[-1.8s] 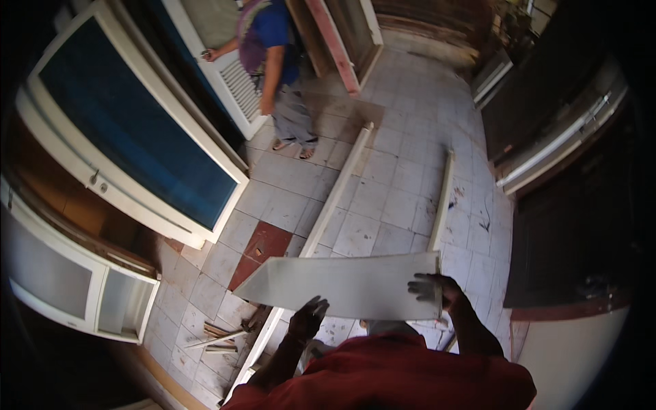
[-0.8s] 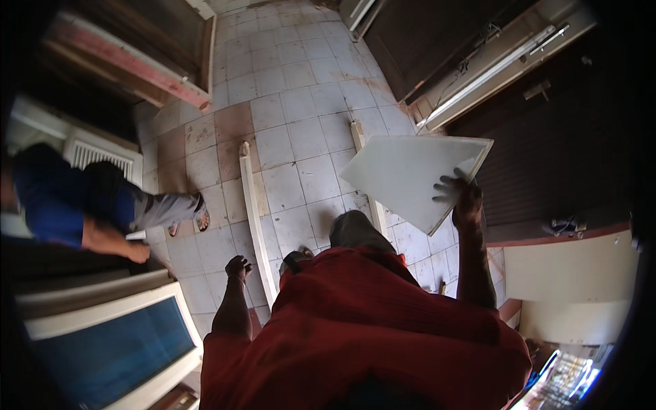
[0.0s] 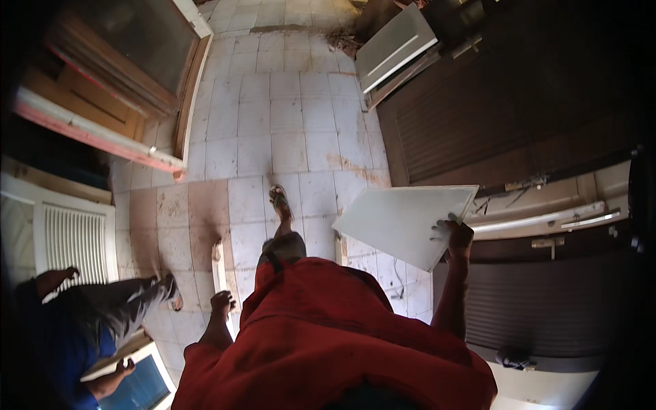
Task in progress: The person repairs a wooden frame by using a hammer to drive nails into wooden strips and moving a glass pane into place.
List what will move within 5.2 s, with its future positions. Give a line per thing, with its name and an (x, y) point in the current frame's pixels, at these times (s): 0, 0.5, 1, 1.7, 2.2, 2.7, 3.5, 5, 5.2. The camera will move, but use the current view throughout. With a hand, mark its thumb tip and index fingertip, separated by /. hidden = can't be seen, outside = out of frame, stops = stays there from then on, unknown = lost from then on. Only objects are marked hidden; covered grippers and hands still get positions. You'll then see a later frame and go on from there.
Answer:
frosted glass pane: (408, 220) (405, 130) (392, 68) (383, 38) (380, 40) (384, 45) (391, 45) hidden hidden
left hand: (228, 291)/(228, 290) (239, 105)/(238, 106) (261, 96)/(260, 98) (290, 13)/(287, 17) (296, 19)/(294, 23) (325, 6)/(323, 9) (351, 8)/(350, 10) (393, 153)/(394, 157) (396, 207)/(394, 211)
right hand: (448, 221)/(447, 215) (430, 110)/(431, 112) (410, 44)/(411, 47) (396, 21)/(399, 23) (393, 24)/(397, 26) (402, 31)/(405, 34) (328, 52)/(324, 56) (264, 138)/(261, 139) (267, 143)/(265, 143)

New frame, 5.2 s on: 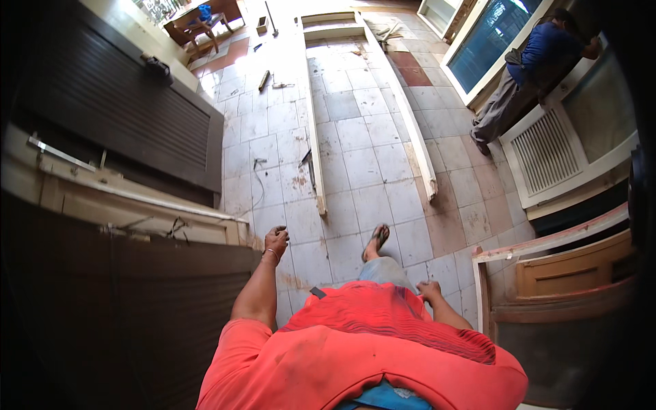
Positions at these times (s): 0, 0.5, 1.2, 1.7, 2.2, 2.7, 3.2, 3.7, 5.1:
claw hammer with wooden handle: (384, 47) (384, 47) (384, 47) (384, 47) (384, 47) (384, 47) (384, 47) (384, 47) outside
left hand: (283, 234)/(283, 232) (293, 215)/(293, 215) (298, 89)/(297, 93) (298, 60)/(297, 63) (300, 40)/(299, 43) (308, 1)/(306, 4) (323, 7)/(322, 9) (309, 19)/(307, 20) outside
right hand: (416, 285)/(417, 287) (420, 195)/(424, 196) (399, 117)/(400, 119) (384, 77)/(386, 81) (354, 18)/(356, 21) (369, 32)/(371, 36) (378, 47)/(378, 50) (399, 65)/(399, 66) outside

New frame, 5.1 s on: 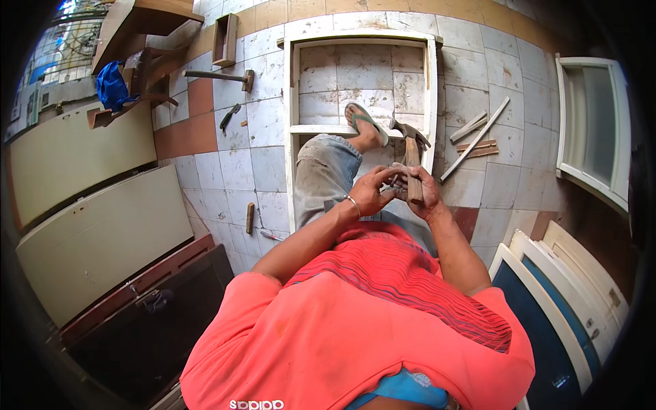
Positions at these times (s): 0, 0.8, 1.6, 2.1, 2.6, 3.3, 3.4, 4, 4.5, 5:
claw hammer with wooden handle: (412, 159) (431, 43) outside outside outside (295, 19) (294, 19) (300, 17) stops
thin metal chisel rod: (391, 184) (241, 82) (262, 44) (275, 15) (308, 29) (290, 44) (290, 44) (292, 50) stops
left hand: (394, 187)/(398, 170) (234, 70)/(237, 71) (262, 36)/(266, 44) (278, 9)/(282, 16) (311, 23)/(310, 31) (293, 37)/(289, 44) (293, 37)/(289, 44) (293, 43)/(291, 50) (293, 48)/(293, 55) (294, 48)/(293, 55)
right hand: (414, 166)/(398, 165) (430, 61)/(432, 64) outside outside outside (304, 21)/(306, 19) (305, 21)/(306, 18) (301, 45)/(300, 48) (298, 48)/(304, 48) (296, 48)/(301, 47)

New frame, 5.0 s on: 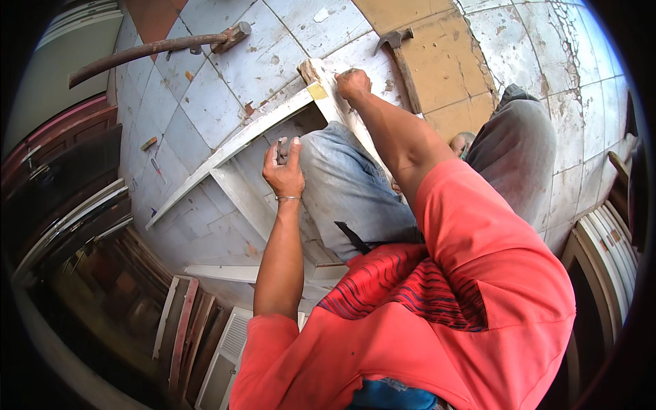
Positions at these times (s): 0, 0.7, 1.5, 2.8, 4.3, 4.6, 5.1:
claw hammer with wooden handle: (403, 69) (403, 69) (393, 56) (424, 76) (431, 74) (426, 71) (400, 83)
thin metal chisel rod: (281, 152) (275, 151) (323, 58) (350, 57) (354, 62) (274, 90) (290, 63)
left hand: (295, 141)/(286, 141) (284, 142)/(278, 136) (329, 51)/(329, 39) (357, 64)/(359, 57) (361, 43)/(354, 66) (247, 73)/(252, 93) (330, 77)/(324, 69)
right hand: (335, 77)/(345, 80) (353, 78)/(366, 70) (388, 79)/(399, 77) (407, 77)/(399, 96) (426, 61)/(413, 72) (413, 62)/(405, 71) (380, 87)/(384, 98)

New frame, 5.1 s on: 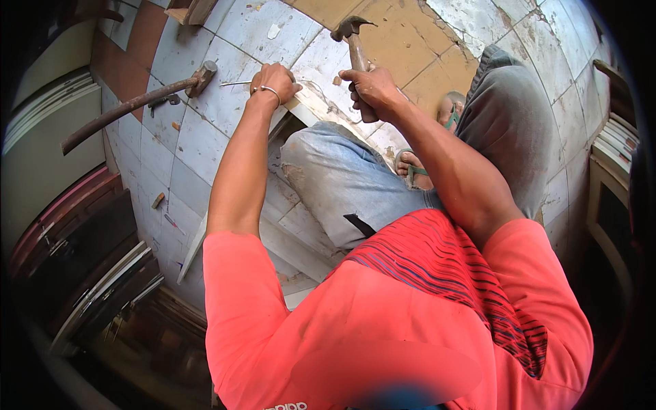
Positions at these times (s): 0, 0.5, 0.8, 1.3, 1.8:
claw hammer with wooden handle: (359, 64) (373, 54) (369, 52) (368, 51) (378, 51)
thin metal chisel rod: (256, 82) (265, 79) (272, 62) (298, 59) (312, 62)
left hand: (297, 84)/(290, 79) (296, 81)/(291, 81) (273, 38)/(276, 35) (303, 57)/(305, 54) (319, 61)/(321, 46)
right hand: (342, 74)/(350, 84) (353, 62)/(360, 69) (349, 62)/(356, 67) (347, 63)/(350, 71) (357, 57)/(363, 65)

